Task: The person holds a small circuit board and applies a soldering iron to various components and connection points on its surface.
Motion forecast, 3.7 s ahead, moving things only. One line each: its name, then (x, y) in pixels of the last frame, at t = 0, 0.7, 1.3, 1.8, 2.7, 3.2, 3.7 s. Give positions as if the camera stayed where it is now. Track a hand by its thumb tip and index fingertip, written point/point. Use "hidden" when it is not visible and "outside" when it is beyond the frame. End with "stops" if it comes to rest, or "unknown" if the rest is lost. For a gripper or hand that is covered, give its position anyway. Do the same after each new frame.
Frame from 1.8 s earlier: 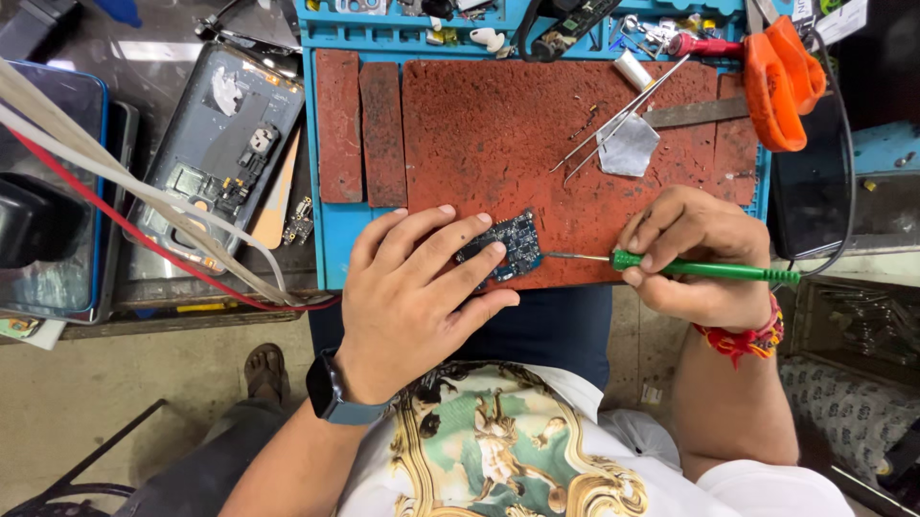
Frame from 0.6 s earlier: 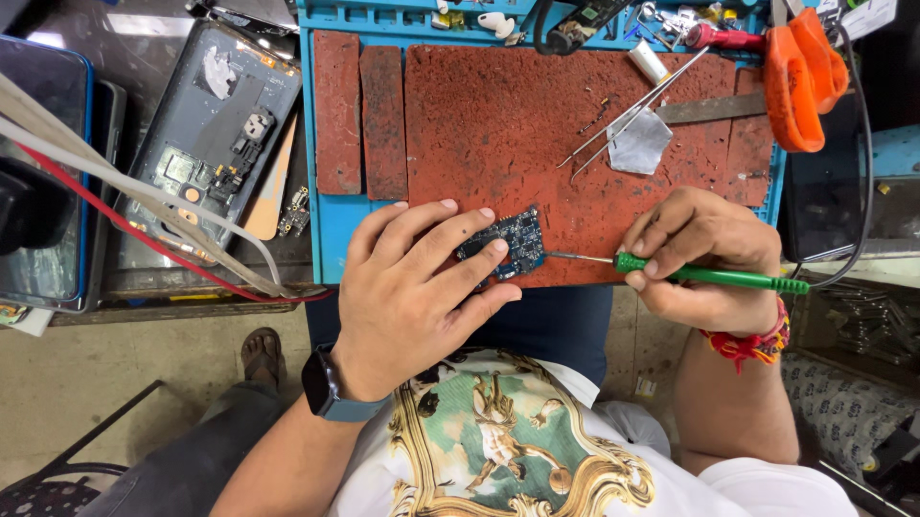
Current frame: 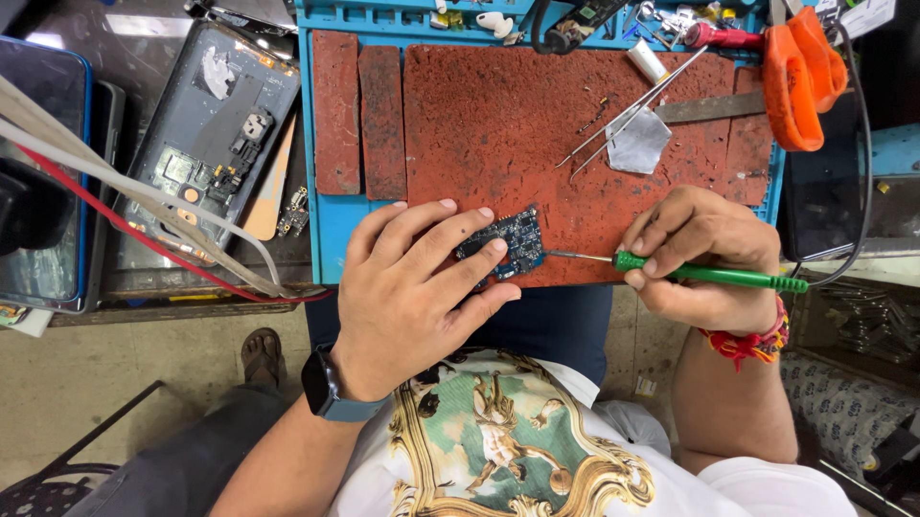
right hand: (634, 277)/(657, 275) (632, 263)/(655, 260) (633, 263)/(656, 260) (633, 262)/(656, 259) (631, 260)/(654, 256) stops

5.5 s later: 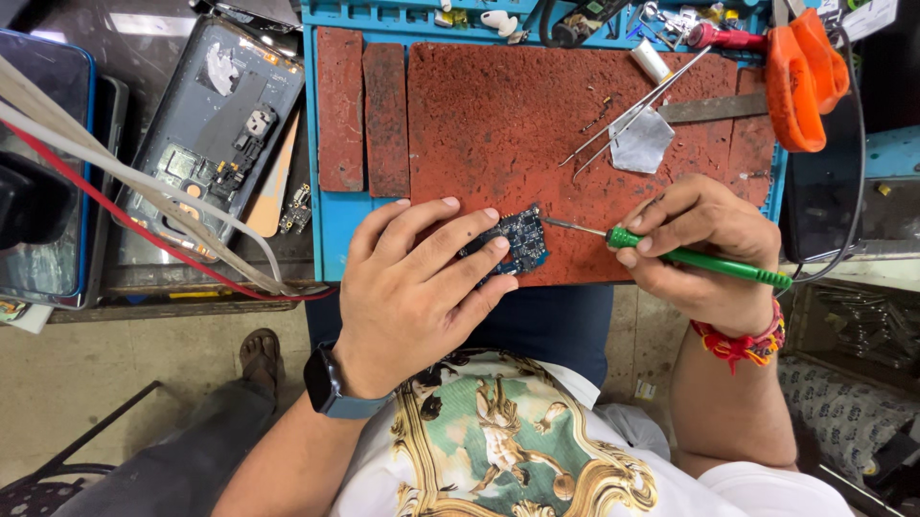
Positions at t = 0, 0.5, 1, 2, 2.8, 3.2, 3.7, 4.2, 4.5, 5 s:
green-handled soldering iron: (667, 251) (667, 253) (670, 254) (672, 254) (685, 228) (569, 171) (538, 163) (532, 166) (528, 160) (516, 119)
right hand: (622, 254)/(649, 250) (624, 258)/(650, 251) (624, 257)/(651, 250) (631, 257)/(655, 251) (651, 227)/(679, 219) (559, 183)/(567, 161) (529, 181)/(535, 161) (523, 187)/(529, 164) (523, 176)/(527, 152) (509, 137)/(516, 113)

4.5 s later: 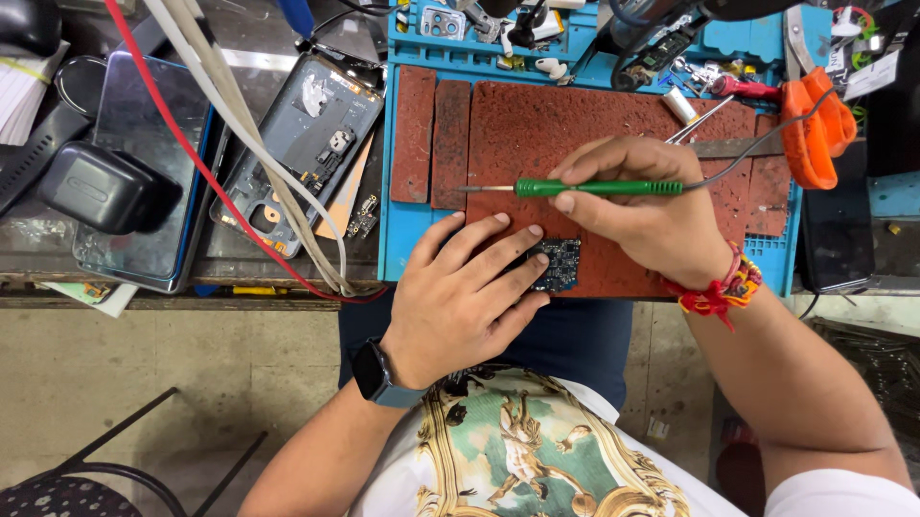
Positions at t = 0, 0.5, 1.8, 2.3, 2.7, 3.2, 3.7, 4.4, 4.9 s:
green-handled soldering iron: (571, 188) (562, 154) (554, 154) (557, 143) (550, 154) (665, 203) (705, 286) stops
right hand: (565, 201)/(571, 182) (555, 169)/(563, 149) (547, 167)/(553, 150) (553, 158)/(555, 136) (546, 167)/(547, 145) (656, 213)/(669, 197) (671, 293)/(696, 291) stops

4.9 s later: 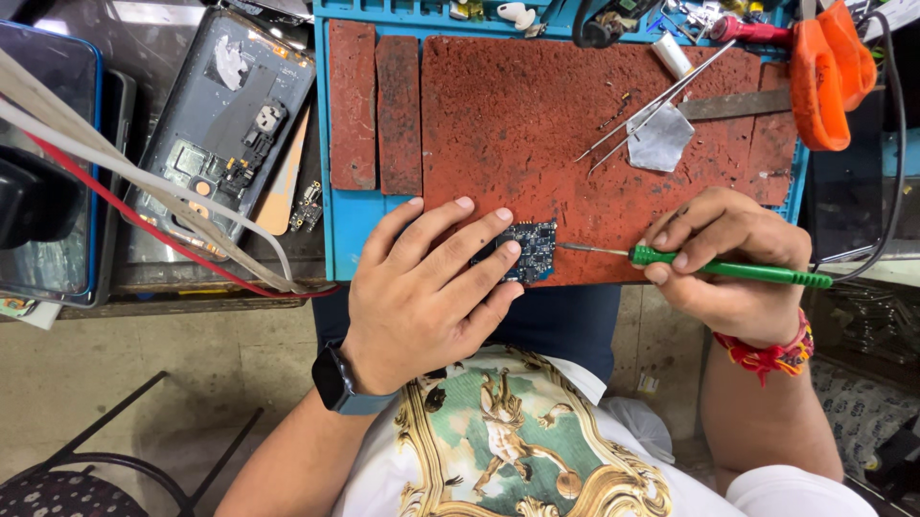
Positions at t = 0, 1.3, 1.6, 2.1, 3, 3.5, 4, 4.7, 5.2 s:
right hand: (652, 268)/(680, 268) (652, 270)/(681, 269) (652, 270)/(680, 269) (653, 269)/(681, 269) (654, 265)/(681, 262) (653, 263)/(679, 264) (654, 260)/(681, 262) (655, 259)/(682, 258) (658, 249)/(684, 249)

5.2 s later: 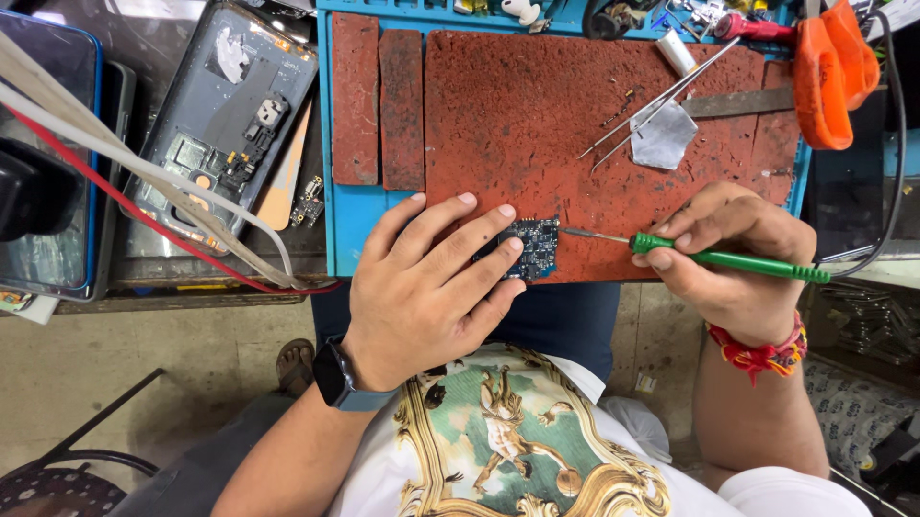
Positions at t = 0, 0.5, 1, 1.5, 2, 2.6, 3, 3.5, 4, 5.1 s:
small blue circuit board: (528, 248) (524, 251) (525, 252) (523, 250) (525, 250) (524, 251) (519, 257) (518, 254) (512, 245) (516, 220)
green-handled soldering iron: (696, 254) (688, 265) (687, 266) (687, 263) (690, 265) (698, 262) (751, 237) (741, 238) (741, 236) (880, 130)
left hand: (515, 279)/(512, 246) (512, 282)/(509, 249) (512, 283)/(510, 252) (512, 282)/(509, 249) (514, 282)/(511, 249) (513, 287)/(509, 258) (492, 282)/(504, 275) (495, 281)/(503, 270) (504, 296)/(508, 259) (517, 292)/(505, 211)
right hand: (660, 246)/(686, 247) (644, 269)/(675, 267) (644, 272)/(673, 270) (645, 269)/(674, 267) (648, 268)/(677, 267) (661, 265)/(689, 264) (738, 239)/(765, 228) (723, 241)/(745, 237) (718, 236)/(740, 233) (864, 135)/(885, 117)

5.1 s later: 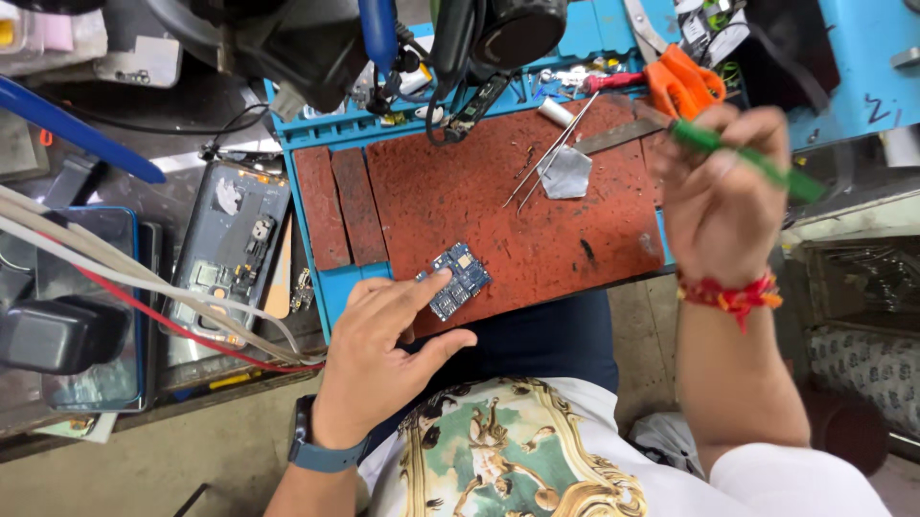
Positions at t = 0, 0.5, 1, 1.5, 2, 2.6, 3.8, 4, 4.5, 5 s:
small blue circuit board: (454, 280) (453, 286) (454, 297) stops
green-handled soldering iron: (723, 151) (682, 230) (601, 305) (590, 306) stops
left hand: (470, 339)/(443, 275) (471, 336)/(444, 287) (476, 354)/(450, 305) (474, 354)/(451, 312) (475, 352)/(452, 314) (475, 352)/(452, 316) (476, 349)/(449, 311) stops
right hand: (713, 156)/(723, 140) (657, 232)/(690, 223) (574, 306)/(594, 299) (563, 310)/(582, 301) (564, 310)/(583, 304) stops

